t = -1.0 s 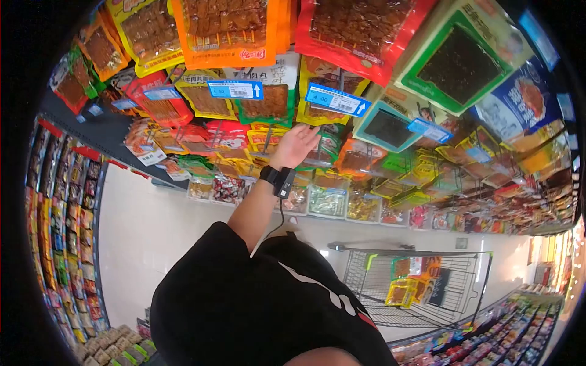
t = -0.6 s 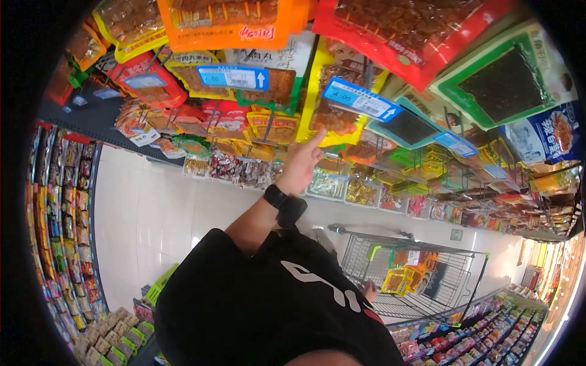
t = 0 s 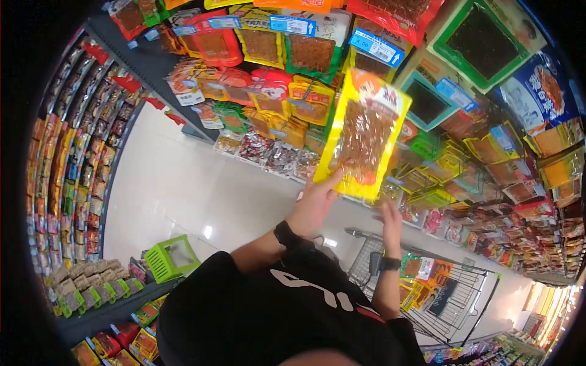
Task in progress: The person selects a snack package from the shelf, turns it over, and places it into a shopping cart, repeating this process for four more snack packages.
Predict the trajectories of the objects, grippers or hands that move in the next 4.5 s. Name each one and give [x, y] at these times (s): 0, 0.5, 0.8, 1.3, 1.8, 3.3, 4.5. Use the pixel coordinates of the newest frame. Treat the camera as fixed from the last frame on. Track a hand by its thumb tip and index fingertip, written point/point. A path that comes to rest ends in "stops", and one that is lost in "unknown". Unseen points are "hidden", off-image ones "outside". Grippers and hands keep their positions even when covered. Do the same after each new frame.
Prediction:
yellow snack package: [364, 135] [363, 172] [349, 172] [356, 163] [341, 160] [343, 153] [412, 275]
left hand: [338, 175]/[340, 167] [320, 211]/[329, 204] [313, 203]/[320, 188] [323, 212]/[321, 176] [308, 185]/[320, 171] [333, 224]/[334, 190] [330, 220]/[334, 213]
right hand: [384, 206]/[383, 197] [365, 205]/[374, 188] [350, 208]/[361, 189] [337, 205]/[352, 189] [340, 212]/[359, 196] [323, 224]/[330, 209] [410, 294]/[413, 292]

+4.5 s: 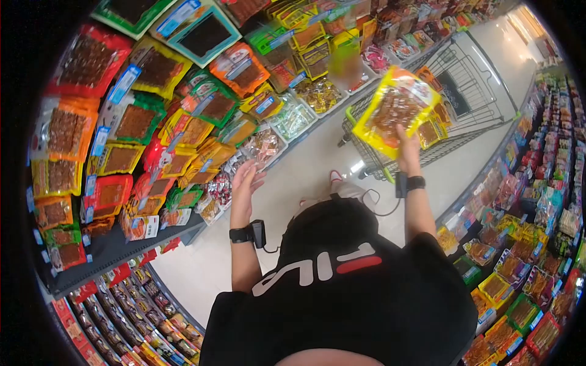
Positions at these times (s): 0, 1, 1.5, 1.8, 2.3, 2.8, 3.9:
yellow snack package: [396, 111] [425, 131] stops
yellow snack package: [157, 69] [157, 69] [157, 69] [158, 67] [139, 93] [151, 106] [207, 115]
left hand: [253, 168]/[255, 160] [243, 153]/[244, 148] [176, 102]/[167, 102] [169, 84]/[166, 85] [148, 99]/[149, 103] [158, 126]/[163, 125] [212, 143]/[205, 133]
right hand: [398, 125]/[401, 120] [340, 109]/[337, 107] [287, 115]/[284, 113] [282, 107]/[280, 103] [285, 115]/[283, 111] [259, 117]/[258, 116] [232, 117]/[232, 113]

